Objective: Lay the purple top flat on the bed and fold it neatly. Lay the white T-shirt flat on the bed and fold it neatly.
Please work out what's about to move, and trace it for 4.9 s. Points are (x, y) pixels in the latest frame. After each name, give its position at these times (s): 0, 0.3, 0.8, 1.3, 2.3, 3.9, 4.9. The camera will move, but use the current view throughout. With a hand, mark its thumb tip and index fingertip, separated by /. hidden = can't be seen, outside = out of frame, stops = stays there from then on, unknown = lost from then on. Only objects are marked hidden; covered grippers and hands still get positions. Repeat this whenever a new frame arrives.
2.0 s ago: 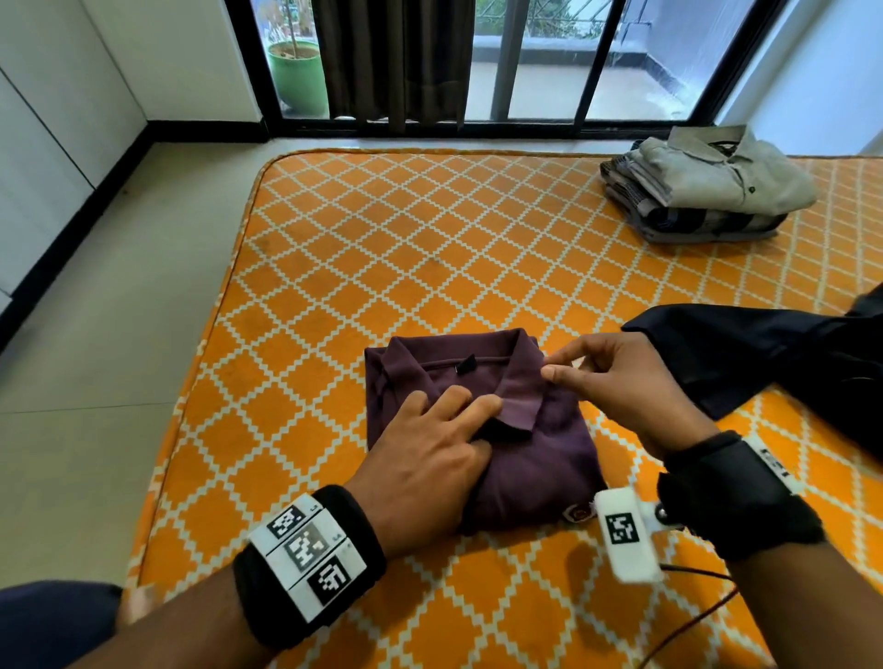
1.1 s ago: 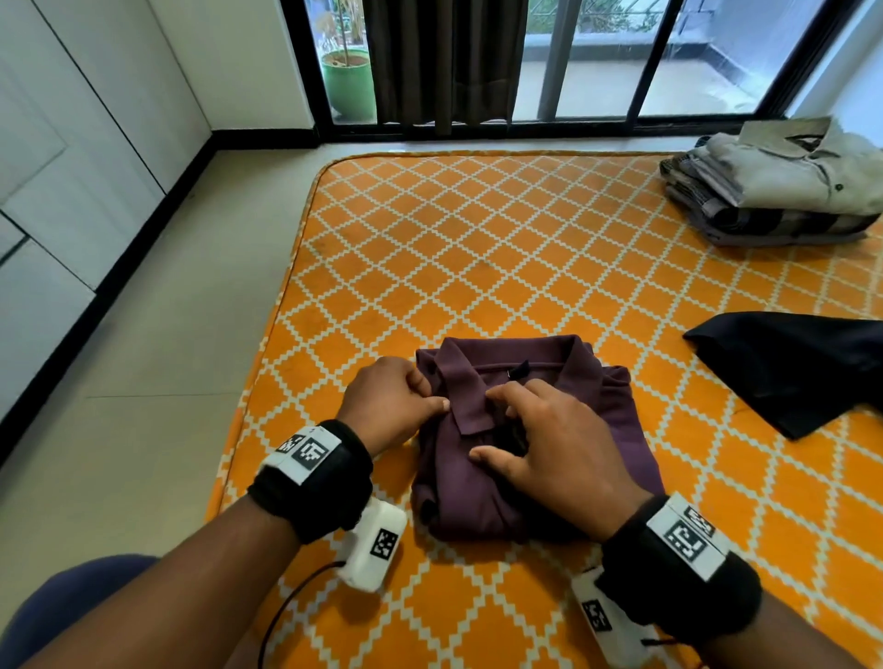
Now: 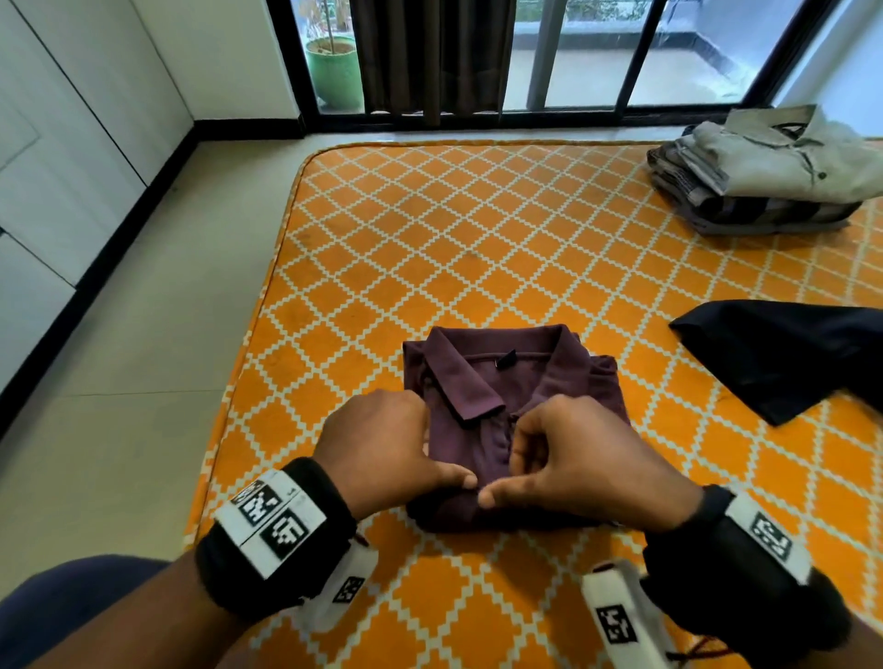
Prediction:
purple polo shirt: (504, 428) (508, 434) (507, 435) (503, 440) (509, 438) (807, 130) (822, 138)
left hand: (482, 483)/(409, 454) (470, 529)/(420, 510) (443, 539)/(390, 511) (459, 566)/(426, 481) (462, 436)/(426, 412) (763, 163)/(754, 142) unknown
right hand: (476, 503)/(526, 476) (499, 534)/(532, 496) (509, 525)/(535, 508) (521, 545)/(518, 498) (554, 444)/(577, 412) (879, 136)/outside outside

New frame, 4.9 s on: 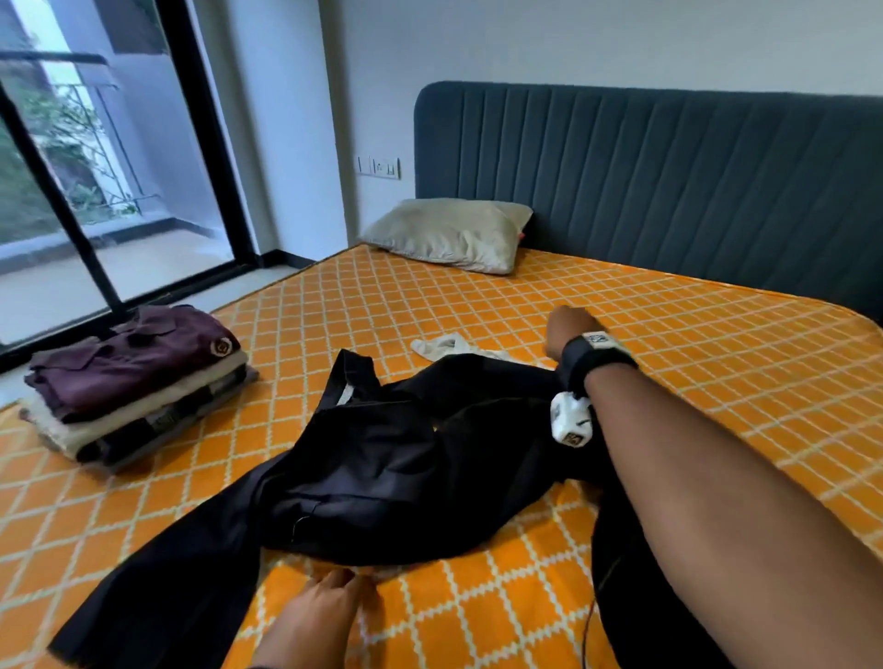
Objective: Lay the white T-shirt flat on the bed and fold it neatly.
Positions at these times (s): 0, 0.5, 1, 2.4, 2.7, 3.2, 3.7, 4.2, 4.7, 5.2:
white T-shirt: (462, 349) (535, 348) (483, 121) outside outside outside outside outside outside outside
blue jeans: hidden hidden (788, 524) outside stops
right hand: (555, 353)/(558, 345) (575, 342)/(586, 338) outside outside outside outside outside outside unknown

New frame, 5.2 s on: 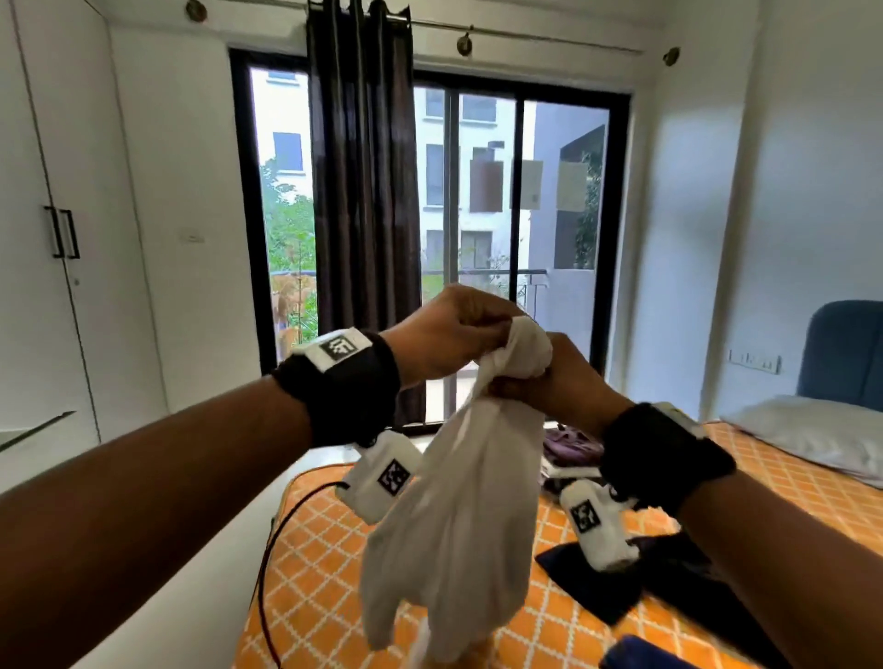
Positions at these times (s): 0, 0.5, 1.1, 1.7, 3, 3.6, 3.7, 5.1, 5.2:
white T-shirt: (469, 503) (522, 507) (461, 519) (451, 522) (447, 560) (452, 605) (451, 618) (455, 628) (456, 624)
left hand: (516, 336)/(531, 336) (478, 464)/(455, 474) (369, 350)/(348, 340) (250, 439)/(268, 443) (334, 593)/(335, 607) outside outside outside outside
right hand: (482, 391)/(490, 351) (534, 333)/(530, 326) (584, 372)/(595, 361) (592, 428)/(602, 428) (535, 619)/(539, 633) (581, 651)/(593, 650) outside (576, 632)/(591, 625) (582, 615)/(579, 606)

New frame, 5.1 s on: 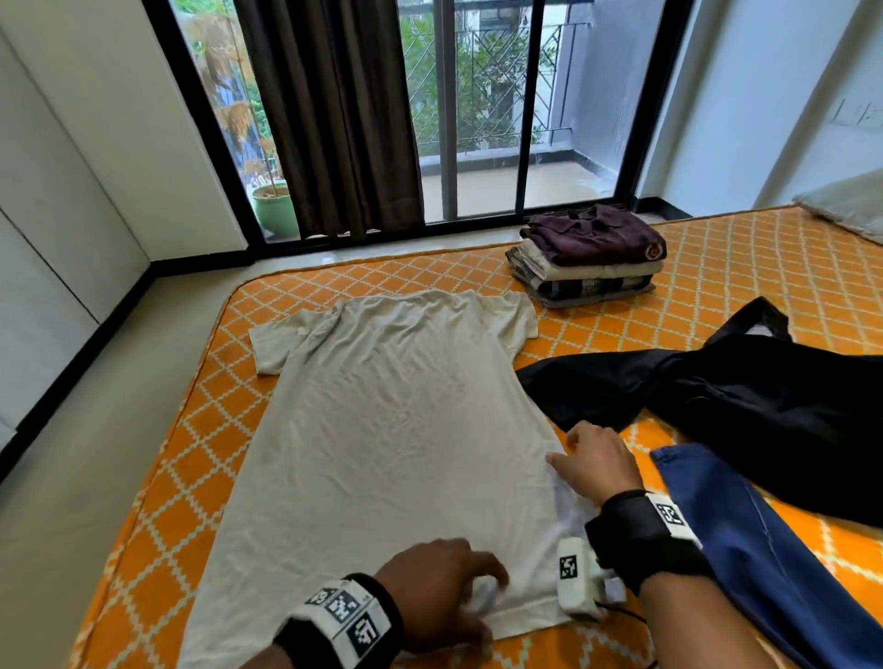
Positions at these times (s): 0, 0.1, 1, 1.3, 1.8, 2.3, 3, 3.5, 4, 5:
white T-shirt: (393, 455) (395, 451) (420, 357) (416, 356) (453, 382) (438, 410) (421, 415) (422, 420) (424, 414) (429, 403)
black trousers: (773, 414) (773, 414) (713, 390) (712, 389) (682, 394) stops
blue jeans: (773, 572) (773, 572) (773, 572) (735, 519) (692, 479) stops
left hand: (496, 627)/(508, 572) (507, 625)/(513, 576) (543, 333)/(539, 322) (544, 307)/(544, 310) (509, 279)/(508, 286) (508, 326)/(464, 294) (431, 309)/(407, 289) (457, 335)/(436, 338) (433, 339)/(414, 289) (473, 366)/(456, 348)
right hand: (546, 455)/(567, 447) (557, 437)/(557, 426) (588, 413)/(619, 415) (593, 415)/(631, 424) (541, 410)/(571, 419) (536, 414)/(551, 401) (542, 426)/(521, 407) (539, 426)/(510, 381) (516, 415)/(527, 375) (511, 436)/(516, 417)

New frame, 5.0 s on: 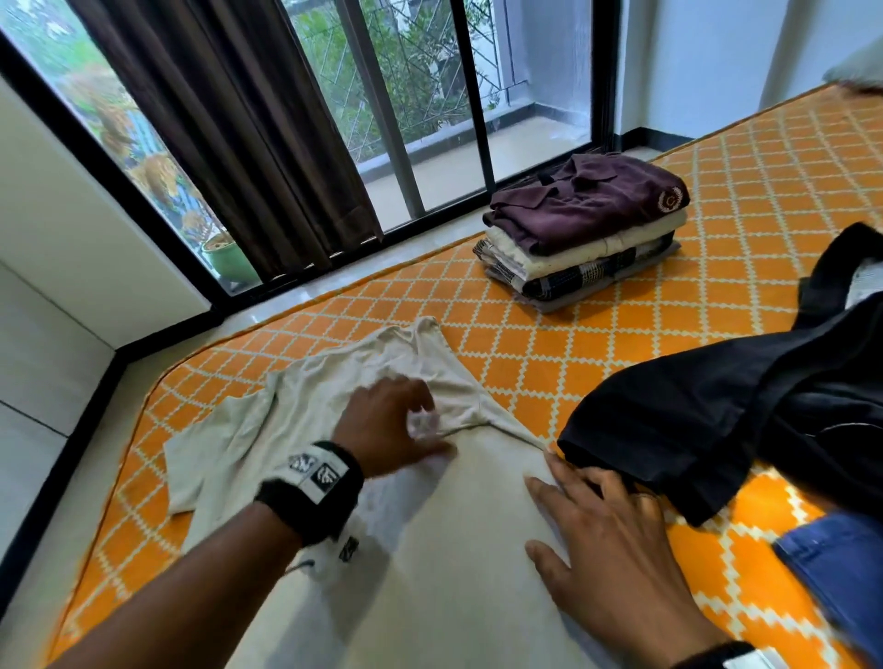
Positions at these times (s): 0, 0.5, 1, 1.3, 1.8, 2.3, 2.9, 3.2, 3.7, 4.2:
white T-shirt: (400, 517) (393, 512) (397, 509) (395, 513) (393, 516) (392, 512) (391, 516) (395, 519) (369, 515) (388, 517)
left hand: (451, 443)/(425, 416) (387, 432)/(392, 425) (366, 398)/(378, 389) (359, 393)/(364, 394) (355, 409)/(354, 407) (405, 379)/(392, 372) (442, 380)/(400, 324) (368, 388)/(342, 402) (357, 410)/(349, 418) (371, 416)/(354, 414)
right hand: (527, 568)/(531, 511) (520, 536)/(527, 460) (521, 534)/(528, 460) (520, 531)/(529, 455) (518, 531)/(528, 458) (519, 529)/(529, 456) (518, 534)/(527, 461) (484, 559)/(491, 465) (418, 435)/(419, 440) (390, 416)/(400, 397)

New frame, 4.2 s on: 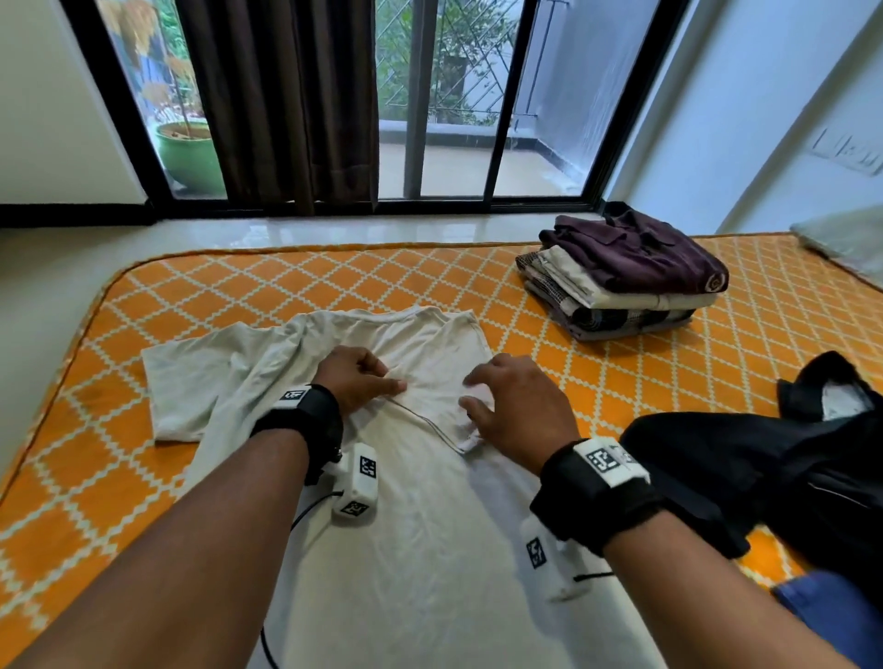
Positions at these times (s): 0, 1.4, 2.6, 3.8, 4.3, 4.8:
white T-shirt: (414, 497) (284, 526) (225, 535) (345, 523) (354, 539) (330, 542)
left hand: (405, 389)/(382, 381) (177, 417)/(175, 427) (152, 420)/(99, 393) (244, 553)/(232, 464) (258, 568)/(241, 447) (244, 558)/(211, 500)
right hand: (458, 397)/(462, 380) (237, 431)/(255, 382) (134, 295)/(107, 296) (323, 367)/(340, 338) (264, 382)/(252, 343) (297, 454)/(304, 440)

